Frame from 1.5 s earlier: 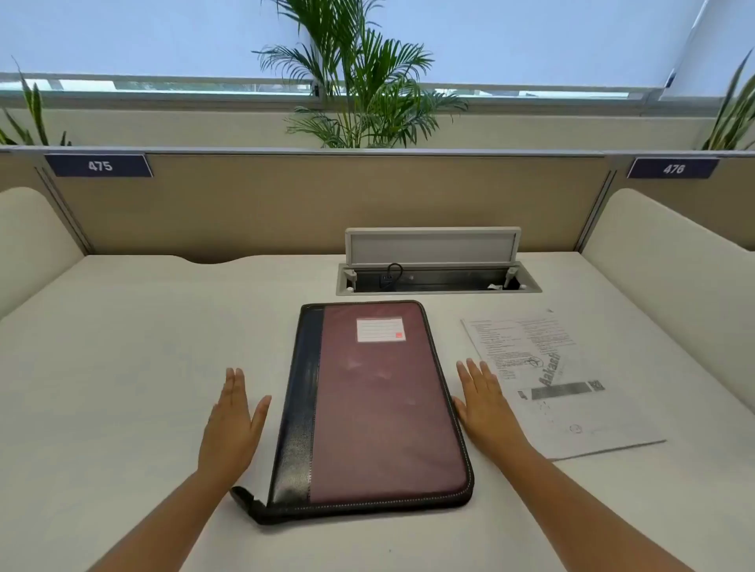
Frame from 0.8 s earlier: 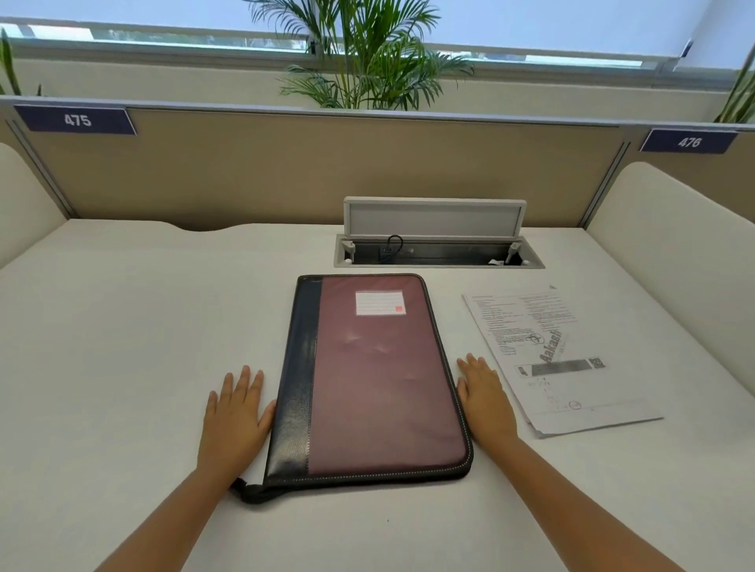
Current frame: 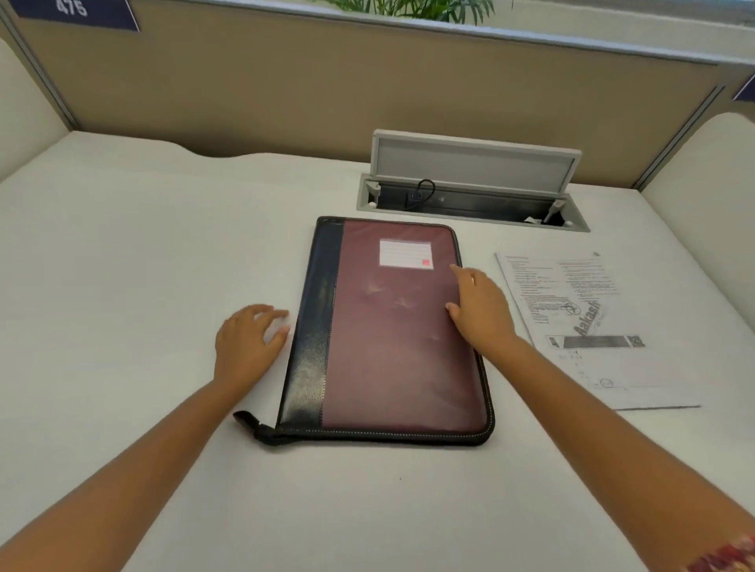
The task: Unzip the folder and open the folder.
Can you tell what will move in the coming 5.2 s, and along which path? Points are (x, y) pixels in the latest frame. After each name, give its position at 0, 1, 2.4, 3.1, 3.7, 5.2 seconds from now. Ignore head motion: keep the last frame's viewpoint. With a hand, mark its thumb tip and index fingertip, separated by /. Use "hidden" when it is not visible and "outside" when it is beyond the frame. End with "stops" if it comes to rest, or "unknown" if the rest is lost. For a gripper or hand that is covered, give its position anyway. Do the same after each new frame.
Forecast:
left hand: (286, 323)/(283, 314) (328, 281)/(317, 254) (324, 281)/(318, 256) (318, 280)/(319, 258) stops
right hand: (450, 303)/(457, 262) (329, 208)/(325, 198) (341, 214)/(346, 222) (385, 219)/(400, 223) (456, 230)/(463, 225) (475, 313)/(477, 317)

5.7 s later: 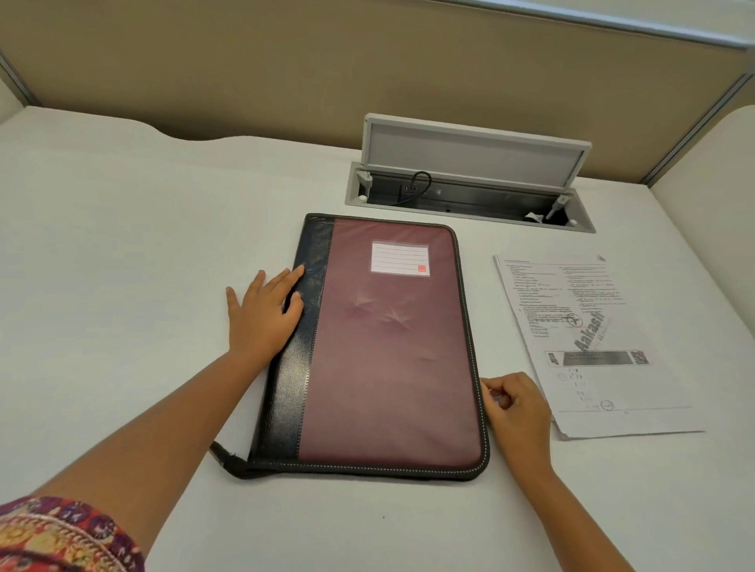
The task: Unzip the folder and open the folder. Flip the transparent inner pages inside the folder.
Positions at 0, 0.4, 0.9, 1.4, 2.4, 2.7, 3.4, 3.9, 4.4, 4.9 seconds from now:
maroon and black zip folder: (375, 340) (375, 341) (381, 349) (378, 354) (406, 345) (407, 347) (405, 334) (380, 332) (301, 339) (293, 340)
left hand: (296, 291)/(301, 264) (292, 305)/(291, 283) (345, 408)/(323, 345) (356, 472)/(353, 383) (387, 444)/(365, 385) (394, 444)/(375, 380) (385, 441)/(351, 372) (332, 420)/(303, 391) (226, 450)/(251, 409) (212, 428)/(225, 471)
right hand: (479, 384)/(481, 395) (479, 381)/(478, 387) (484, 377)/(479, 375) (480, 381)/(480, 383) (456, 476)/(462, 491) (382, 486)/(385, 486) (321, 497)/(309, 486) (421, 424)/(426, 394) (415, 426)/(418, 394) (414, 426)/(416, 396)

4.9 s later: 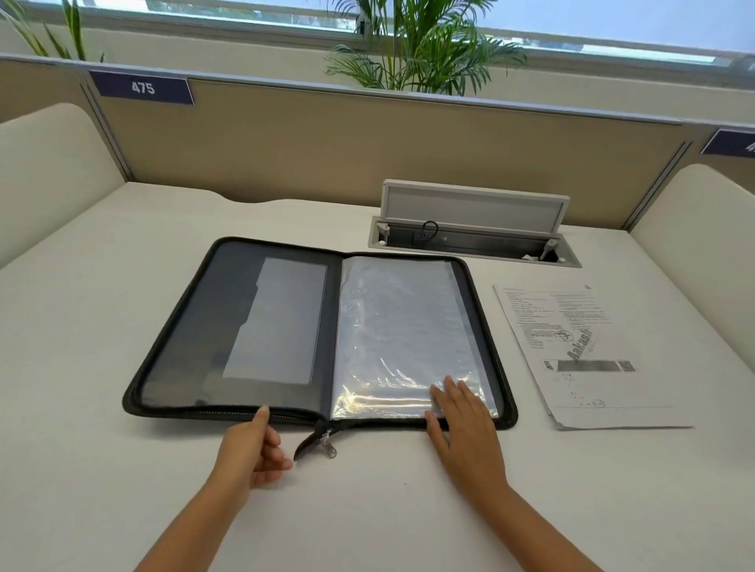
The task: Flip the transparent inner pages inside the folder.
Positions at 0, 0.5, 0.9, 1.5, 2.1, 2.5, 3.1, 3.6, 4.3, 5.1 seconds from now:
maroon and black zip folder: (333, 335) (333, 334) (334, 335) (331, 350) stops
clear plastic sleeve page: (407, 335) (407, 335) (407, 335) (410, 351) (350, 320) (252, 339) (251, 341) (251, 341) hidden hidden
clear plastic sleeve page: hidden hidden hidden hidden (415, 354) (415, 354) (415, 354) (409, 353) (275, 329) (253, 341)
left hand: (267, 407)/(277, 439) (380, 371)/(370, 392) (428, 394)/(392, 344) (418, 411)/(397, 368) (308, 370)/(315, 360) (244, 392)/(254, 385) (362, 359)/(330, 316) (428, 415)/(399, 362) (259, 370)/(262, 363) (372, 389)/(364, 364)
right hand: (429, 408)/(431, 393) (485, 390)/(499, 367) (491, 392)/(498, 369) (508, 394)/(504, 387) stops

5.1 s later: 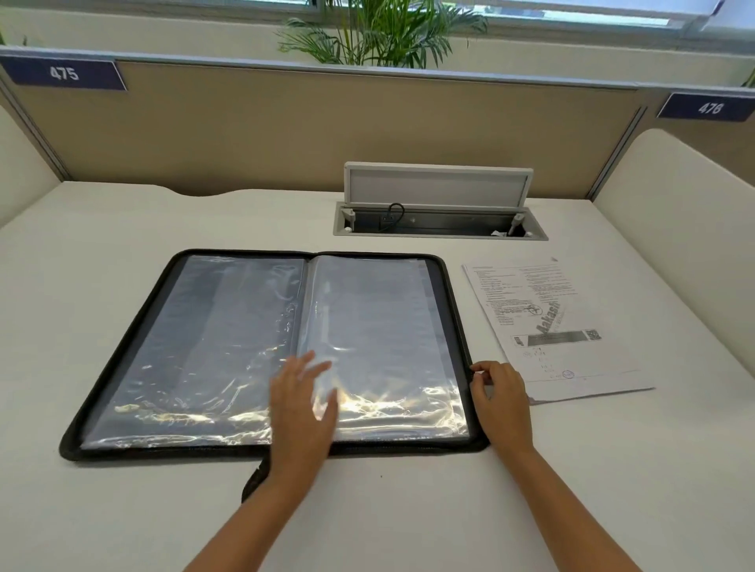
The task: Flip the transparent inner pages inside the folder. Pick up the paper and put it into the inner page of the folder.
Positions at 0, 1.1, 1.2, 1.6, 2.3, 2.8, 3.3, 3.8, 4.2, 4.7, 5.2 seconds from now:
stack of printed papers: (551, 326) (551, 326) (551, 326) (551, 326) (551, 326) (551, 326) (544, 327) (536, 333) (531, 343) (571, 275) (597, 285)
clear plastic sleeve page: (377, 344) (319, 307) (292, 307) (211, 348) (231, 348) stops
left hand: (339, 386)/(331, 360) (302, 376)/(312, 361) (280, 373)/(297, 373) (191, 397)/(183, 379) (383, 388)/(386, 352) (509, 376)/(499, 354) (513, 356)/(491, 343) (508, 350)/(515, 356) (498, 358)/(504, 339) (529, 320)/(529, 297) (551, 304)/(563, 289)
right hand: (479, 377)/(474, 369) (480, 377)/(473, 370) (480, 377)/(473, 370) (479, 377)/(473, 369) (474, 378)/(473, 364) (581, 354)/(585, 339) (613, 332)/(635, 323) (612, 341)/(610, 358) (595, 342)/(607, 347) (649, 303)/(644, 293) (649, 322)/(654, 315)

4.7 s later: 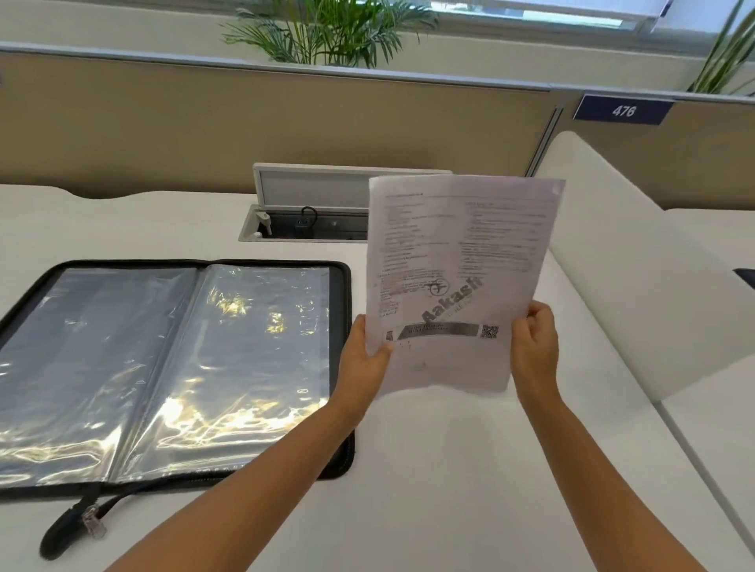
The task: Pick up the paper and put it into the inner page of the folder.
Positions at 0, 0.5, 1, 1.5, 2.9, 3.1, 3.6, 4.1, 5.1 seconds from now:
stack of printed papers: (454, 285) (472, 297) (471, 305) (435, 284) (403, 257) (410, 239) (419, 214) (377, 193) (295, 208)
left hand: (394, 336)/(389, 313) (404, 321)/(408, 306) (407, 328)/(412, 312) (352, 303)/(366, 295) (260, 361)/(250, 314) (265, 368)/(247, 311) (271, 317)/(266, 305) (276, 316)/(273, 289) (266, 306)/(263, 305)
right hand: (519, 316)/(514, 306) (515, 337)/(519, 329) (521, 346)/(516, 337) (485, 337)/(476, 330) (400, 340)/(400, 312) (393, 322)/(398, 293) (393, 291)/(401, 264) (356, 267)/(364, 242) (326, 258)/(324, 235)

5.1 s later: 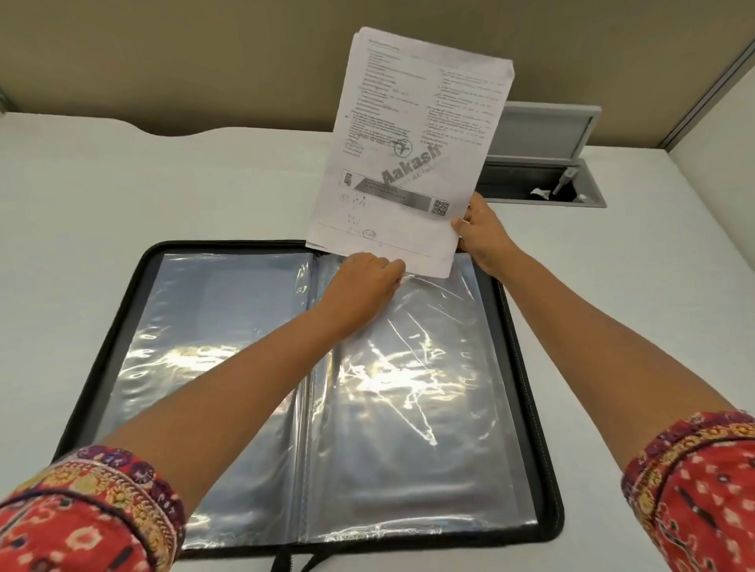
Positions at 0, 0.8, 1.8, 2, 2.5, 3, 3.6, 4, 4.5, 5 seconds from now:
stack of printed papers: (407, 156) (412, 150) (377, 166) (379, 172) (396, 219) (405, 229) (404, 242) (406, 245) (407, 251) (405, 272)
left hand: (388, 282)/(385, 281) (369, 272)/(351, 259) (434, 258)/(428, 252) (466, 245)/(459, 243) (460, 226)/(457, 224) (330, 241)/(311, 227) (341, 252)/(333, 232) (335, 254)/(333, 237) stops
right hand: (455, 225)/(451, 194) (476, 221)/(468, 186) (457, 195)/(444, 180) (460, 201)/(448, 190) (451, 242)/(444, 228) (465, 266)/(457, 242) (463, 225)/(455, 238) (460, 218)/(455, 222) (462, 238)/(456, 230) (456, 217)/(452, 213)

